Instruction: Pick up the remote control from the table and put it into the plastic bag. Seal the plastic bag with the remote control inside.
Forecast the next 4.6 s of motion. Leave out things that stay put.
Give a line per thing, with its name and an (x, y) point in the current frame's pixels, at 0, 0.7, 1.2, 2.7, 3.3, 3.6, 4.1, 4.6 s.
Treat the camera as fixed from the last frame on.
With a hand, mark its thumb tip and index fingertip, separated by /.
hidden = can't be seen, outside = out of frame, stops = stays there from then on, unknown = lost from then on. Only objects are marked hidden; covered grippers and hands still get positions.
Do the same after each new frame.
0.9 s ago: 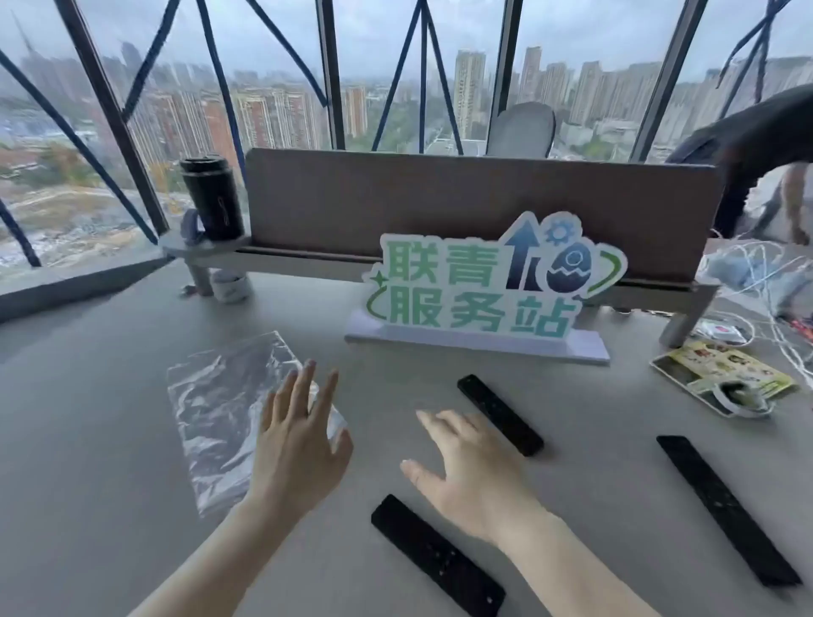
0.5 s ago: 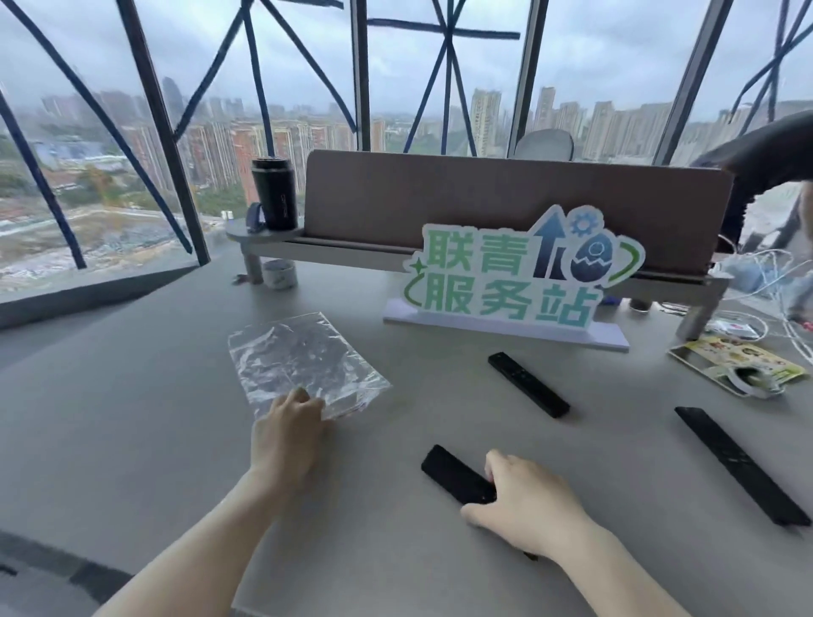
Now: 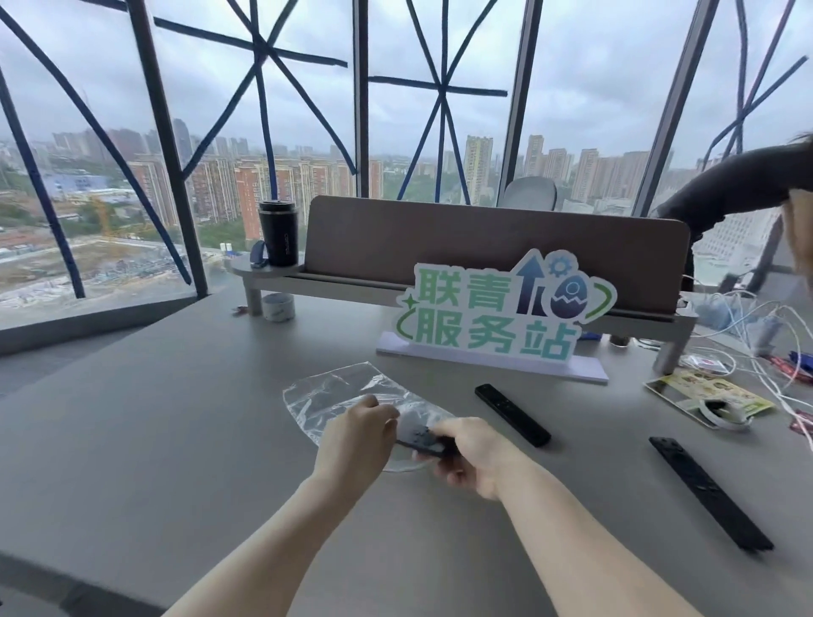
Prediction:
clear plastic zip bag: (356, 410) (372, 410) (375, 414) (420, 439) (416, 443) (413, 444) (465, 401) (513, 464)
black remote control: (513, 415) (512, 416) (429, 451) hidden hidden hidden hidden hidden
long black remote control: (709, 492) (709, 492) (709, 492) (486, 462) (453, 474) (446, 476) hidden hidden
left hand: (390, 417)/(396, 424) (404, 417)/(408, 424) (426, 413)/(429, 422) (475, 437)/(480, 432) (425, 496)/(442, 457) (383, 495)/(414, 454) (408, 297)/(414, 290) (431, 340)/(430, 350)
right hand: (429, 432)/(422, 444) (518, 432)/(530, 443) (456, 450)/(448, 466) (554, 499)/(532, 479) (516, 459)/(505, 455) (512, 463)/(492, 443) (579, 318)/(547, 301) (615, 324)/(584, 307)

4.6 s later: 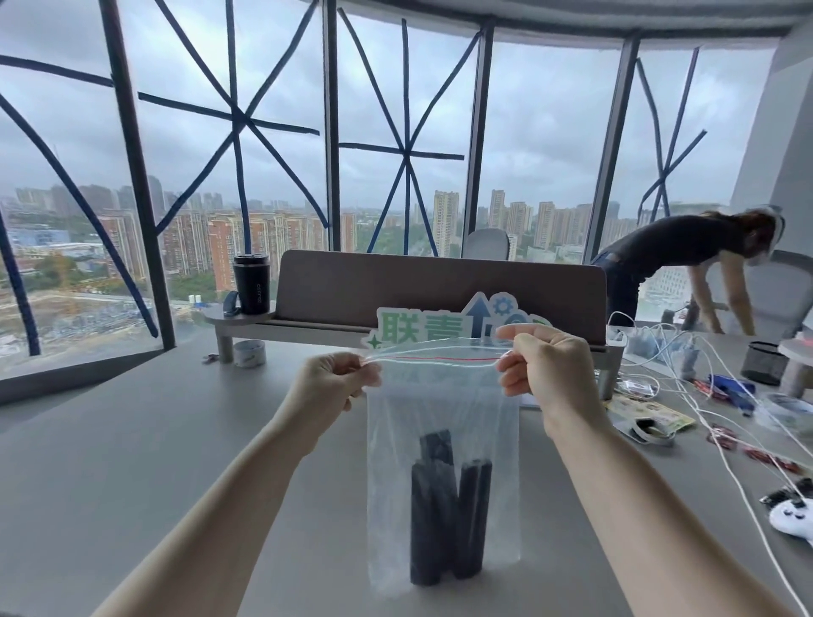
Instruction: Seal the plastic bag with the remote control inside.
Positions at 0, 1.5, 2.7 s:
clear plastic zip bag: (443, 464) (437, 434) (357, 417)
left hand: (380, 368)/(380, 377) (431, 328)/(439, 335) (310, 303)/(319, 301)
right hand: (522, 348)/(497, 336) (443, 322)/(448, 335) (448, 350)/(464, 367)

